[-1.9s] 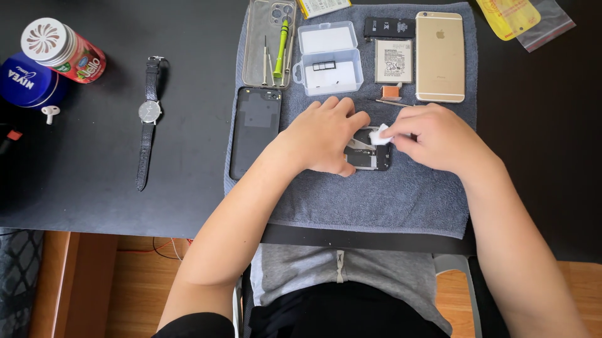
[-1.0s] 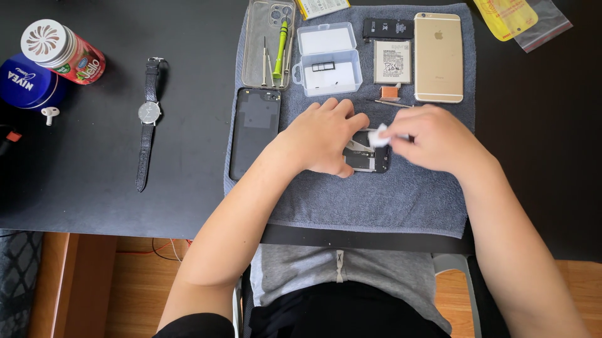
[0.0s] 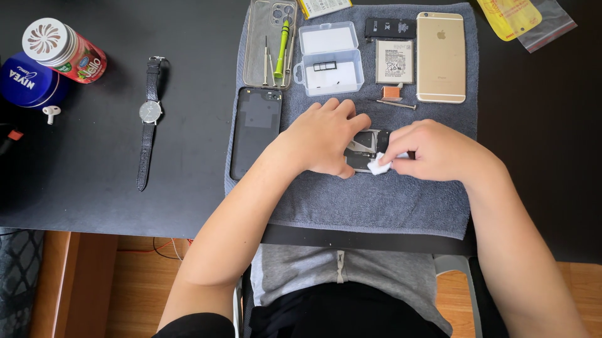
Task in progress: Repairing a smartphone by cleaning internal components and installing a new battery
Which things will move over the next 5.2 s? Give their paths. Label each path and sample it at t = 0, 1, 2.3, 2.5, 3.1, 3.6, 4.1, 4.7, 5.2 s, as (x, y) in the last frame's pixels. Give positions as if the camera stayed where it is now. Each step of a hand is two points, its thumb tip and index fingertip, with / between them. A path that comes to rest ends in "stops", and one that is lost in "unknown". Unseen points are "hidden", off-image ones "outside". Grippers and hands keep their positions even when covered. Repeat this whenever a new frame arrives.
white cleaning wipe: (378, 165) (379, 141) (382, 146) (385, 141) (406, 110) (412, 99) (422, 87) (371, 134) (368, 147)
yellow-edged white phone battery: (325, 8) (325, 8) (325, 8) (325, 8) (325, 8) outside (360, 41) (395, 123) (394, 121)
left hand: (350, 172)/(363, 128) (348, 173)/(363, 129) (349, 174)/(364, 129) (349, 178)/(366, 131) (329, 7)/outside (321, 24)/outside unknown
right hand: (390, 164)/(384, 170) (393, 141)/(388, 149) (396, 149)/(385, 155) (401, 141)/(388, 143) (422, 110)/(410, 112) (428, 102)/(414, 102) (439, 94)/(426, 92) (389, 131)/(379, 139) (384, 143)/(373, 151)

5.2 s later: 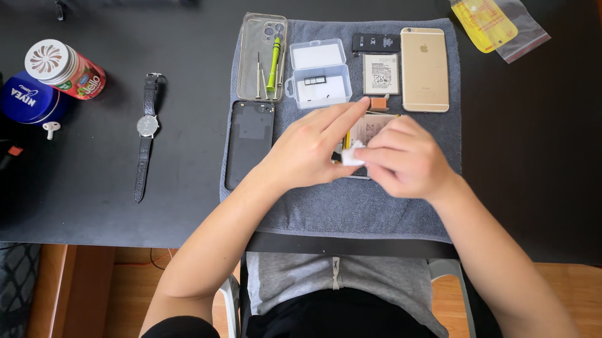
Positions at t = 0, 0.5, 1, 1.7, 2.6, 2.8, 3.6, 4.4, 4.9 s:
white cleaning wipe: (353, 155) (407, 114) (410, 129) stops
opened black smartphone body: (352, 172) (352, 172) (352, 172) (352, 172) (352, 172) (352, 172) (348, 156) (357, 158) (345, 162)
yellow-edged white phone battery: (369, 130) (339, 119) (342, 127) (359, 138) (342, 158) (343, 157) (349, 155) (355, 156) (343, 164)
left hand: (360, 159)/(367, 100) (347, 142)/(345, 83) (354, 147)/(348, 94) (349, 146)/(356, 112) (329, 153)/(333, 147) (333, 154)/(334, 139) (343, 164)/(339, 134) (356, 176)/(354, 139) (317, 172)/(335, 154)
right hand: (368, 151)/(359, 159) (419, 117)/(409, 114) (414, 110)/(410, 109) (390, 139)/(391, 126) (388, 149)/(383, 130) (384, 172)/(378, 137) (382, 186)/(378, 142) (381, 186)/(377, 142) (372, 191)/(371, 153)

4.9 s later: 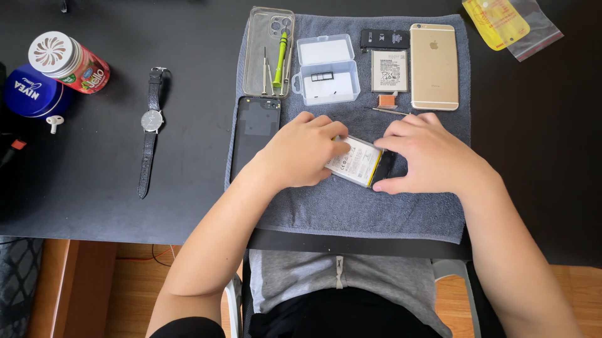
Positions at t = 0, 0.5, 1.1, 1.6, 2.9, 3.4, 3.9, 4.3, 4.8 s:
white cleaning wipe: (423, 127) (423, 127) (423, 127) (423, 127) (420, 128) (384, 120) (360, 125) (354, 143) (361, 129)
opened black smartphone body: (353, 160) (345, 155) (342, 154) (342, 154) (342, 154) (352, 160) (355, 170) stops
yellow-edged white phone battery: (357, 161) (352, 175) stops
left hand: (323, 169)/(342, 151) (317, 145)/(329, 139) (308, 132)/(312, 127) (312, 132)/(309, 128) (316, 133)/(303, 130) (339, 156)/(328, 134) (342, 164)/(342, 138) stops
right hand: (379, 189)/(378, 151) (372, 197)/(377, 176) (367, 183)/(374, 168) (389, 159)/(397, 159) (414, 142)/(429, 131) (394, 123)/(391, 119) (371, 129)/(369, 133) (365, 140)/(365, 146) (373, 131)/(371, 136)

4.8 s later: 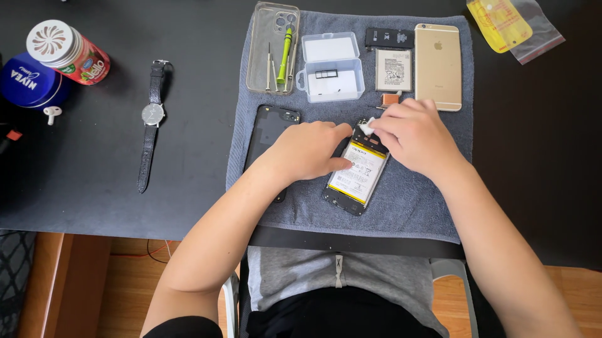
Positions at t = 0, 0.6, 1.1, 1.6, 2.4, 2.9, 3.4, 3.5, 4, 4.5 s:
white cleaning wipe: (367, 127) (364, 130) (362, 140) (358, 160) (351, 201) (414, 123) (425, 127) (427, 128) (440, 132) (440, 132)
opened black smartphone body: (358, 168) (359, 168) (358, 168) (357, 169) (360, 164) (362, 167) (363, 167) (360, 167) (348, 166) (337, 175)
black OPPO back cover: (267, 134) (267, 134) (267, 134) (267, 134) (267, 134) (267, 134) (267, 134) (267, 134) (275, 184) (275, 190)
left hand: (344, 163)/(344, 137) (345, 163)/(344, 138) (345, 163)/(343, 138) (344, 157)/(345, 136) (344, 157)/(343, 138) (345, 158)/(341, 139) (315, 126)/(306, 118) (307, 132)/(299, 119) (294, 139)/(297, 124) (313, 145)/(324, 124)
right hand: (376, 130)/(373, 136) (373, 134)/(370, 136) (373, 138)/(369, 142) (366, 158)/(364, 163) (354, 202)/(353, 207) (421, 128)/(418, 133) (403, 150)/(400, 147) (394, 152)/(392, 146) (371, 147)/(368, 140) (378, 139)/(370, 118)

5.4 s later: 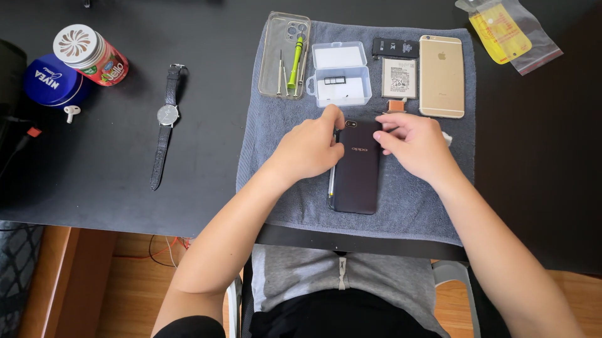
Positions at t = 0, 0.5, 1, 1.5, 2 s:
opened black smartphone body: (335, 175) (335, 175) (355, 169) stops
left hand: (336, 147)/(338, 128) (338, 136)/(330, 117) (342, 130)/(339, 125) (349, 130)/(351, 128) (354, 132)/(353, 128)

